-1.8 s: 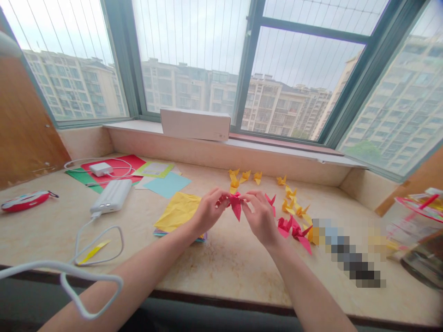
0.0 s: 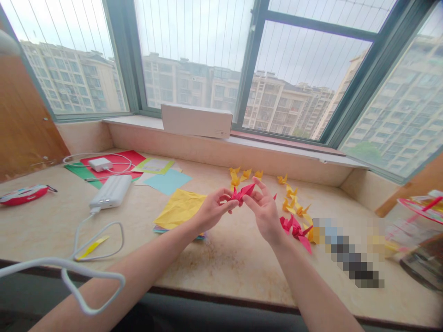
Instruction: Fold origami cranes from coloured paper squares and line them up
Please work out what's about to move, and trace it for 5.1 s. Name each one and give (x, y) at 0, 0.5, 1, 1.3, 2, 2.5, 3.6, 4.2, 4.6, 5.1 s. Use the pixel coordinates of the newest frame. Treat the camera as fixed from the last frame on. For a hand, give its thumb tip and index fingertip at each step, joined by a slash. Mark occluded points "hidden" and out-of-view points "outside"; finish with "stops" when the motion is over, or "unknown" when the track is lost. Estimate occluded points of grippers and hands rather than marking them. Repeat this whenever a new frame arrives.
red paper crane / creased square: (240, 195) (243, 200) (245, 204) (241, 208) (242, 206) (240, 204) (232, 193) (236, 194) (232, 196) (241, 210)
left hand: (241, 202)/(236, 201) (238, 202)/(238, 204) (238, 212)/(241, 214) (242, 218)/(237, 219) (241, 216)/(239, 218) (239, 207)/(239, 212) (231, 190)/(233, 190) (233, 191)/(234, 191) (233, 193)/(231, 195) (244, 208)/(245, 211)
right hand: (245, 196)/(252, 180) (247, 195)/(243, 196) (246, 198)/(242, 200) (246, 198)/(242, 199) (246, 196)/(244, 198) (244, 201)/(243, 189) (242, 197)/(237, 200) (249, 193)/(246, 198) (247, 198)/(241, 192) (245, 196)/(244, 194)

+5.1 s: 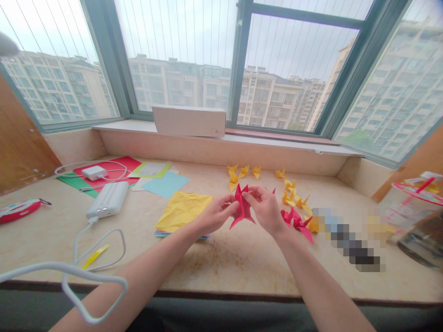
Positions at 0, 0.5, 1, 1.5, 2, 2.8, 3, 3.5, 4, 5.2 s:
red paper crane / creased square: (241, 207) (229, 188) (231, 188) (234, 185) (232, 189) (234, 190) (234, 194) (238, 195) (236, 195) (231, 195)
left hand: (243, 205)/(244, 207) (237, 195)/(238, 192) (238, 197)/(229, 179) (235, 194)/(235, 187) (233, 192)/(235, 188) (237, 198)/(237, 186) (238, 200)/(238, 189) (236, 198)/(238, 193) (232, 195)/(234, 192) (228, 191)/(224, 188)
right hand: (243, 193)/(242, 191) (236, 203)/(234, 193) (244, 193)/(241, 193) (238, 200)/(239, 189) (241, 201)/(235, 191) (244, 203)/(238, 193) (241, 205)/(236, 196) (239, 201)/(239, 195) (238, 204)/(239, 196) (239, 204)/(242, 201)

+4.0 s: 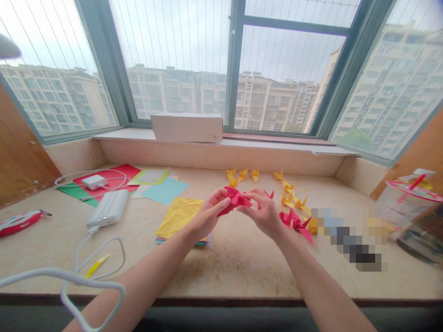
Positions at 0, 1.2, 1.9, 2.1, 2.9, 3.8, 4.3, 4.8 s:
red paper crane / creased square: (235, 199) (229, 200) (233, 197) (238, 195) (248, 197) (244, 204) (241, 200) (240, 207)
left hand: (231, 199)/(233, 196) (226, 196)/(223, 193) (226, 194)/(223, 189) (237, 206)/(232, 189) (236, 201)/(233, 187) (234, 205)/(231, 189) (233, 200)/(230, 187) (230, 198)/(222, 180)
right hand: (237, 208)/(237, 200) (238, 208)/(241, 205) (242, 203)/(238, 194) (244, 197)/(242, 192) (252, 188)/(252, 185) (251, 192)/(248, 194) stops

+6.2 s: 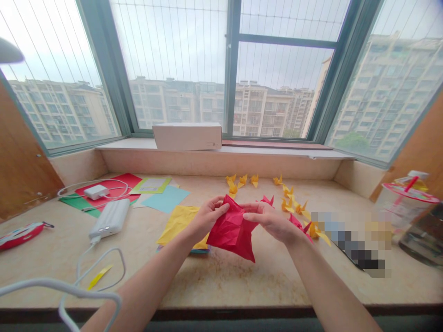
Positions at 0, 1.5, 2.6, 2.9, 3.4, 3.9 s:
red paper crane / creased square: (233, 230) (241, 210) (195, 220) (198, 228) (190, 225) (181, 222)
red paper crane / creased square: (268, 201) (268, 201) (268, 201) (268, 201) (268, 201) (258, 205)
left hand: (232, 205)/(233, 203) (231, 202)/(230, 194) (186, 206)/(184, 194) (208, 233)/(213, 221) (202, 229)/(205, 216) (231, 207)/(234, 206)
right hand: (244, 216)/(236, 209) (251, 196)/(245, 195) (249, 202)/(242, 200) (247, 205)/(241, 202) (257, 203)/(251, 198) (267, 202)/(263, 205)

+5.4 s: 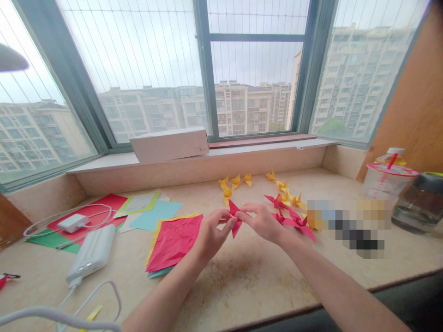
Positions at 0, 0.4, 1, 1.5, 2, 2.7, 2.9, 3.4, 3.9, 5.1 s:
red paper crane / creased square: (235, 218) (237, 210) (237, 206) (233, 206) (230, 209) (230, 208) (229, 207) (232, 209) stops
left hand: (235, 218)/(235, 220) (234, 216)/(232, 221) (228, 211)/(224, 208) (225, 208)/(226, 210) (232, 213)/(239, 215) (230, 212)/(223, 205) (233, 214)/(229, 207) (235, 219)/(231, 212) (235, 218)/(233, 215) (235, 219)/(237, 213)
right hand: (237, 214)/(231, 216) (240, 208)/(238, 220) (244, 204)/(238, 206) (238, 212)/(235, 211) (236, 216)/(232, 209) (234, 215)/(232, 208) (234, 217)/(231, 211) (238, 212)/(239, 207) (239, 210)/(237, 199) (241, 205)/(235, 198)

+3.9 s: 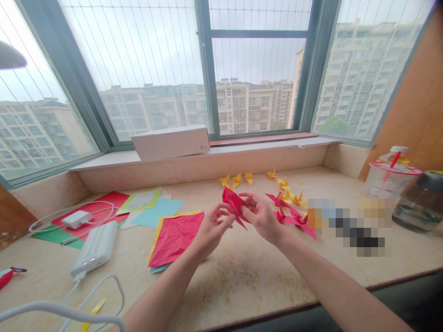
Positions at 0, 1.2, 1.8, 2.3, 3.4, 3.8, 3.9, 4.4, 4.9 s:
left hand: (236, 216)/(234, 213) (235, 217)/(238, 211) (228, 209)/(228, 205) (225, 205)/(225, 205) (227, 206)/(222, 207) (229, 209)/(219, 197) (229, 211)/(220, 193) (227, 209)/(222, 189) (235, 221)/(228, 193)
right hand: (239, 208)/(238, 197) (242, 203)/(236, 196) (235, 216)/(229, 205) (240, 215)/(241, 213) (246, 201)/(248, 188) (252, 195)/(253, 185) (250, 197)/(250, 185) (248, 204)/(243, 183) (254, 192)/(247, 180)

